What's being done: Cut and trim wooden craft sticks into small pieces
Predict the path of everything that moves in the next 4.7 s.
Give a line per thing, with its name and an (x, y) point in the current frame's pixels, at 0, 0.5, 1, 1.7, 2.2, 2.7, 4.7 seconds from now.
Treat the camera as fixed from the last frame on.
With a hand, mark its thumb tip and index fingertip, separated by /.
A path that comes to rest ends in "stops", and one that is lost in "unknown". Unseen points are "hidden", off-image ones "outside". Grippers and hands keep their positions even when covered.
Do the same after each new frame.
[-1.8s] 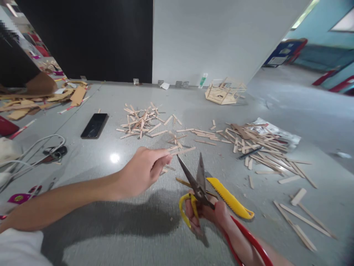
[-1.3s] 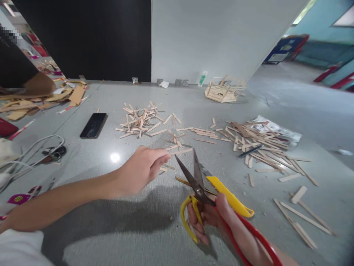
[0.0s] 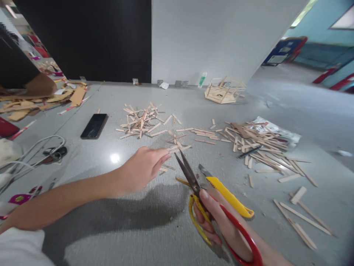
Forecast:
scissors with red and yellow handles: (199, 194) (202, 193) (202, 194) (202, 197) (201, 193) (199, 188) (213, 208)
wooden craft stick: (180, 149) (179, 153) (179, 152) (179, 153) (179, 152) (177, 149) (186, 154)
left hand: (167, 157)/(160, 167) (162, 159)/(159, 169) (162, 159)/(156, 168) (164, 158)/(159, 169) (163, 157)/(160, 168) (163, 151)/(161, 160) (170, 163)/(165, 174)
right hand: (198, 190)/(201, 221) (200, 189)/(207, 224) (201, 191)/(209, 225) (201, 192)/(209, 226) unknown

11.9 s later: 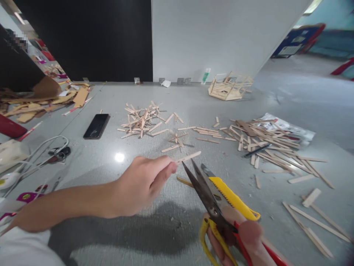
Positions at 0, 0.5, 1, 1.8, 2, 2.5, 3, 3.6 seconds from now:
scissors with red and yellow handles: hidden hidden (211, 211) (207, 213) (208, 214) (208, 214) (215, 213) (219, 210)
left hand: (171, 166)/(170, 180) (169, 166)/(163, 181) (170, 170)/(163, 179) (172, 162)/(168, 181) (173, 164)/(169, 182) (174, 164)/(168, 184) (171, 158)/(165, 178) (171, 155)/(164, 175)

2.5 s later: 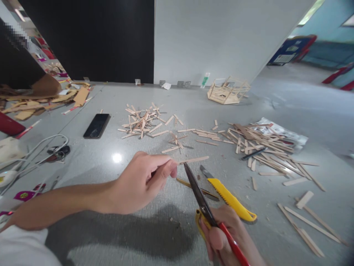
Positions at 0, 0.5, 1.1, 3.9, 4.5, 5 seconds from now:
scissors with red and yellow handles: (208, 214) (214, 213) (218, 210) (206, 214) (207, 214) hidden
wooden craft stick: (193, 160) (192, 161) (190, 161) (178, 170) (181, 170) (179, 168)
left hand: (176, 164)/(170, 183) (174, 158)/(166, 178) (174, 156)/(165, 174) (160, 166)/(151, 181) (167, 163)/(155, 181) (163, 164)/(156, 180)
right hand: (218, 239)/(215, 254) (238, 222)/(221, 249) (233, 212)/(218, 246) (201, 233)/(218, 247) (192, 227)/(210, 230) unknown

